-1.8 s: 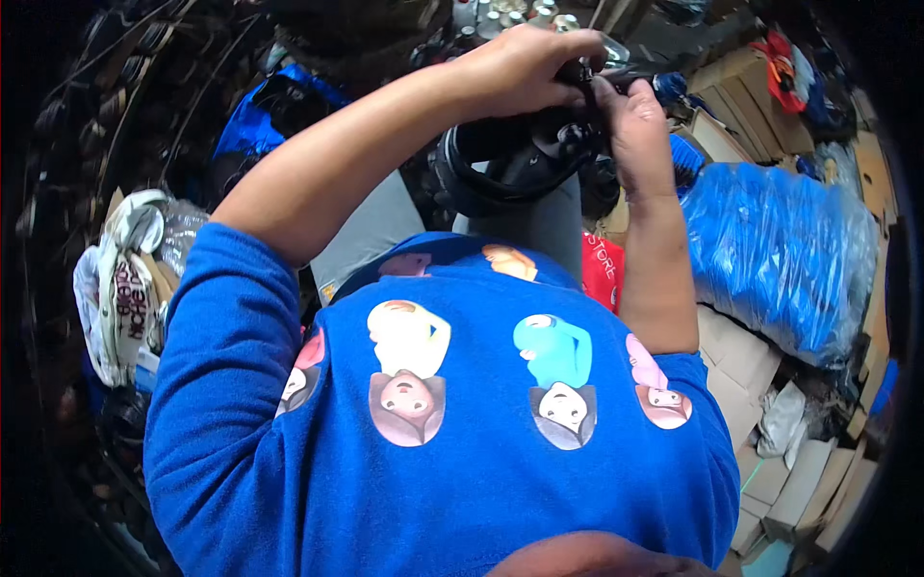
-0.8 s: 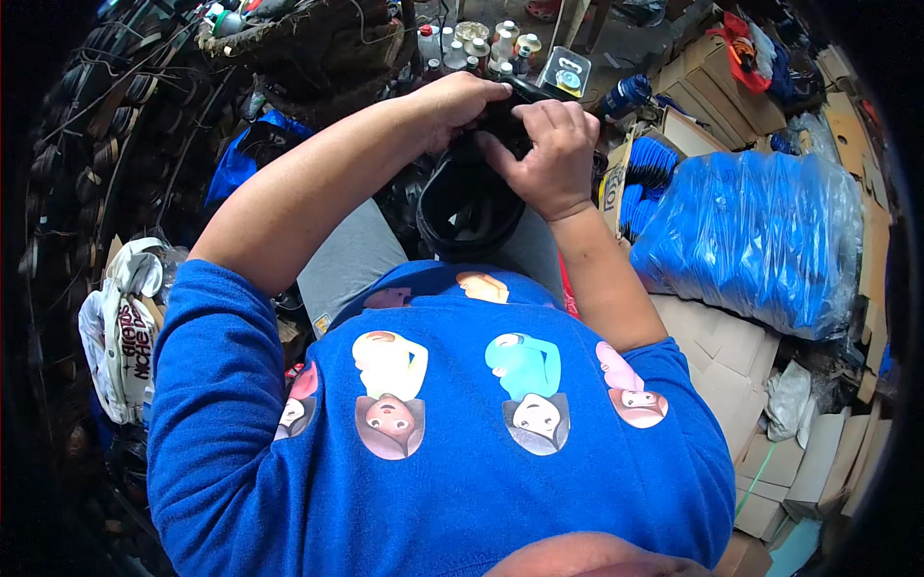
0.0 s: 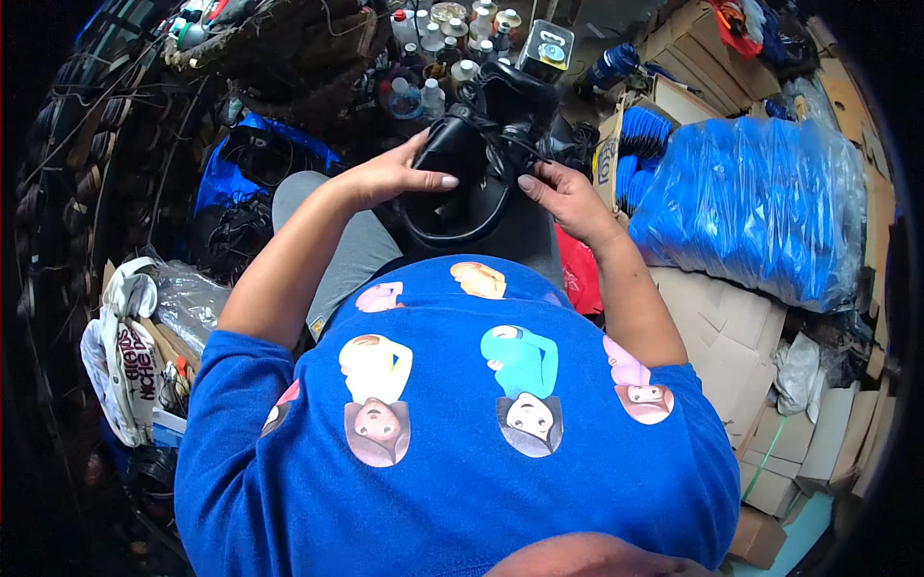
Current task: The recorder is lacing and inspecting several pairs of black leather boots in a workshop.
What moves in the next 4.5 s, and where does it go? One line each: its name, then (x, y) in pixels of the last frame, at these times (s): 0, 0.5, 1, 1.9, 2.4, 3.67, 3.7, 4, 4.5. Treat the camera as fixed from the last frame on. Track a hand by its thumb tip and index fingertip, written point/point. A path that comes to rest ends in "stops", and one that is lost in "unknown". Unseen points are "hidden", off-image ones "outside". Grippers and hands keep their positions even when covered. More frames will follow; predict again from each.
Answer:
bundle of laced black leather shoe uppers: (474, 162) (339, 157) (354, 172) (356, 165) (351, 159) (353, 148) (350, 147) (367, 117) (510, 90)
nested black leather shoe uppers: hidden (500, 138) (522, 145) (543, 140) (528, 171) (542, 163) stops
left hand: (454, 178)/(453, 137) (314, 174)/(306, 143) (317, 192)/(317, 153) (318, 179)/(321, 143) (309, 174)/(308, 141) (315, 157)/(314, 132) (317, 152)/(314, 129) (332, 116)/(336, 100) (411, 113)/(405, 103)
right hand: (524, 177)/(527, 184) (563, 62)/(562, 69) (508, 170)/(517, 161) (546, 108)/(538, 125) (505, 160)/(520, 148) (531, 174)/(527, 160) (528, 172)/(523, 158) (480, 119)/(481, 106) (536, 64)/(519, 63)

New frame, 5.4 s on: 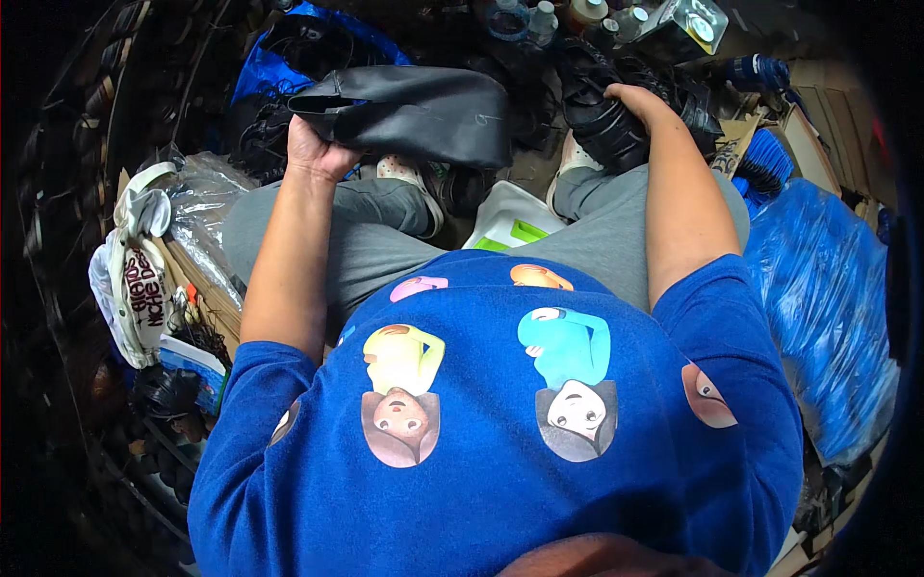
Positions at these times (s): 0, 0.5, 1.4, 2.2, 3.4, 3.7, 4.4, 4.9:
bundle of laced black leather shoe uppers: (601, 108) (591, 104) (532, 77) stops
black leather shoe upper with chalk mark: (407, 113) (319, 94) (258, 149) (249, 136) (266, 117) (266, 113) (258, 123) (270, 112)
loose black leather shoe upper: hidden hidden (461, 139) (418, 136) (335, 136) (335, 136) (335, 136) hidden
long black leather shoe upper: hidden hidden hidden (462, 78) (466, 79) (457, 87) (421, 99) (379, 138)
left hand: (318, 86)/(349, 75) (233, 81)/(254, 69) (223, 99)/(232, 103) (220, 97)/(227, 94) (220, 109)/(228, 96) (225, 100)/(235, 89) (216, 109)/(226, 97) (223, 103)/(233, 89)
right hand: (603, 92)/(607, 102) (607, 103)/(608, 110) (530, 163)/(530, 153) (455, 139)/(443, 111) (502, 106)/(507, 92) (487, 147)/(473, 144) (446, 156)/(434, 154) (402, 208)/(402, 210)

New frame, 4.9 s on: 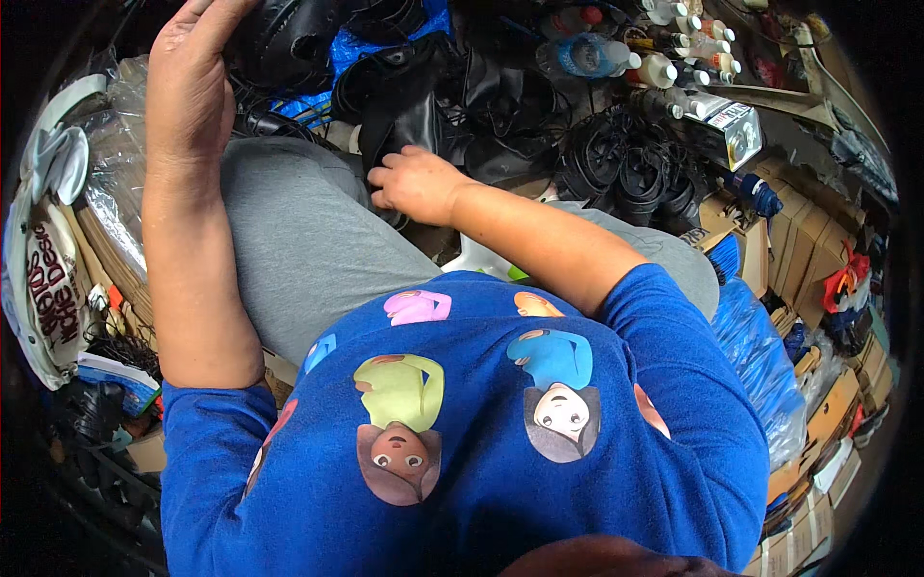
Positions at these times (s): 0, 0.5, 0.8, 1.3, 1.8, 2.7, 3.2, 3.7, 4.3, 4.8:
black leather shoe upper with chalk mark: (289, 40) (290, 40) (291, 38) (253, 87) (338, 46) hidden hidden hidden hidden hidden
stack of black leather shoe uppers with lace: (531, 110) (526, 112) (530, 121) (574, 153) (640, 177) (706, 344) (693, 341) (680, 325) (682, 347) (672, 333)
left hand: (222, 1)/outside (220, 7)/outside outside outside/(247, 1) outside (618, 308)/(672, 287) (614, 309)/(633, 250) (691, 245)/(705, 214) (733, 205)/(735, 191) (576, 340)/(602, 301)
right hand: (393, 205)/(390, 205) (550, 123)/(541, 110) (544, 132)/(542, 131) (655, 117)/(618, 116) (740, 210)/(711, 174) (661, 326)/(678, 302) (617, 341)/(659, 304) (598, 349)/(618, 337) (588, 363)/(615, 333) (677, 339)/(680, 320)

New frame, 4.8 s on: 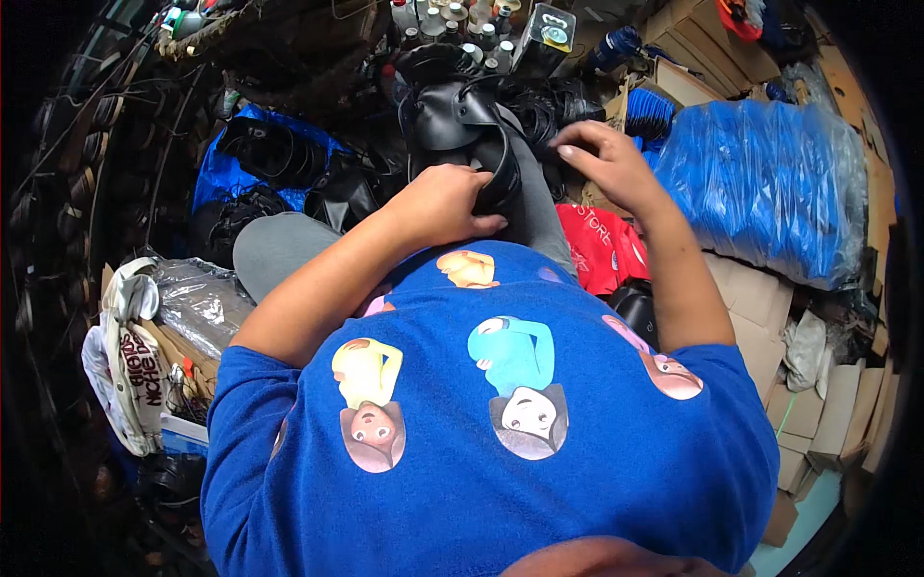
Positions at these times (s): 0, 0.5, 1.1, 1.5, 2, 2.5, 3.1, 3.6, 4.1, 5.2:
stack of black leather shoe uppers with lace: (459, 133) (452, 129) (514, 125) (505, 133) (494, 136) (523, 125) (521, 146) (521, 145) (525, 153) (525, 139)
left hand: (492, 230)/(489, 191) (487, 233)/(478, 208) (554, 227)/(513, 208) (544, 251)/(511, 226) (536, 232)/(501, 222) (568, 230)/(532, 214) (460, 69)/(491, 78) (552, 16)/(551, 28) (542, 90)/(556, 54) (472, 6)/outside
right hand: (565, 156)/(559, 146) (500, 109)/(489, 108) (581, 86)/(572, 84) (554, 117)/(541, 125) (591, 89)/(577, 95) (561, 84)/(556, 89) (594, 66)/(578, 78) (562, 68)/(552, 62) (549, 53)/(526, 55) (595, 72)/(584, 83)

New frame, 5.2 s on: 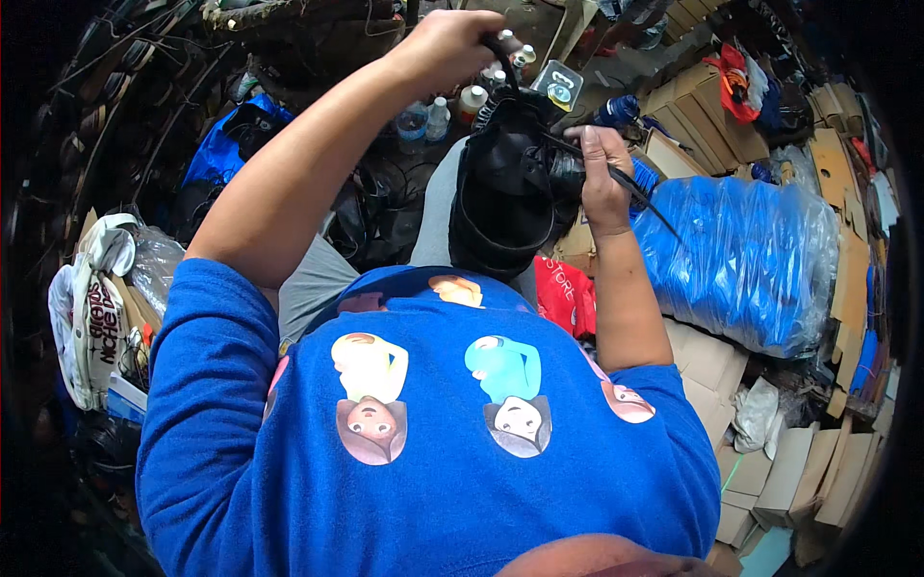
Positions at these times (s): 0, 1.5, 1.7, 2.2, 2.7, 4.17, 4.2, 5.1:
stack of black leather shoe uppers with lace: (508, 185) (491, 190) (500, 192) (496, 193) (499, 195) (569, 236) (566, 236) (534, 115)
left hand: (488, 51)/(501, 39) (537, 92)/(553, 76) (524, 118)/(542, 94) (520, 121)/(527, 82) (512, 129)/(523, 117) (602, 164)/(616, 170) (597, 156)/(611, 160) (383, 145)/(382, 131)
right hand: (585, 132)/(573, 141) (526, 116)/(506, 105) (544, 107)/(520, 107) (525, 102)/(521, 100) (538, 136)/(547, 120) (625, 248)/(617, 261) (616, 258)/(608, 273) (548, 145)/(549, 139)

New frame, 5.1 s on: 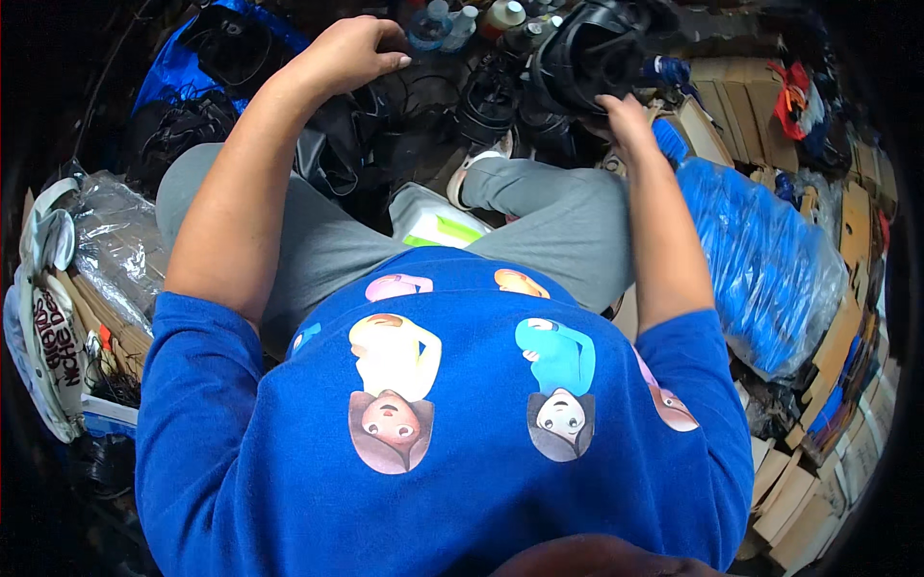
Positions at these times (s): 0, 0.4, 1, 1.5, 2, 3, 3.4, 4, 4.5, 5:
stack of black leather shoe uppers with lace: (595, 61) (522, 82) (490, 96) (488, 89) (488, 89) hidden hidden hidden hidden hidden
bunch of black leather shoe uppers: hidden hidden hidden hidden hidden (498, 51) (516, 40) (478, 30) (389, 85) (261, 154)
smooth black leather shoe upper: hidden hidden hidden hidden hidden (408, 146) (394, 151) (331, 186) (314, 280) (231, 240)
left hand: (402, 61)/(399, 42) (372, 34)/(367, 17) (289, 7)/(282, 2) (323, 129)/(302, 133) (342, 122)/(327, 108) (417, 98)/(398, 93) (402, 172)/(406, 157) (216, 239)/(237, 181) (196, 247)/(211, 217) (183, 183)/(200, 134)
right hand: (597, 95)/(596, 87) (536, 98)/(551, 88) (498, 130)/(506, 128) (482, 117)/(503, 131) (446, 144)/(458, 142) (502, 46)/(488, 40) (514, 57)/(508, 44) (512, 20)/(484, 6) (441, 51)/(387, 76) (292, 160)/(272, 161)

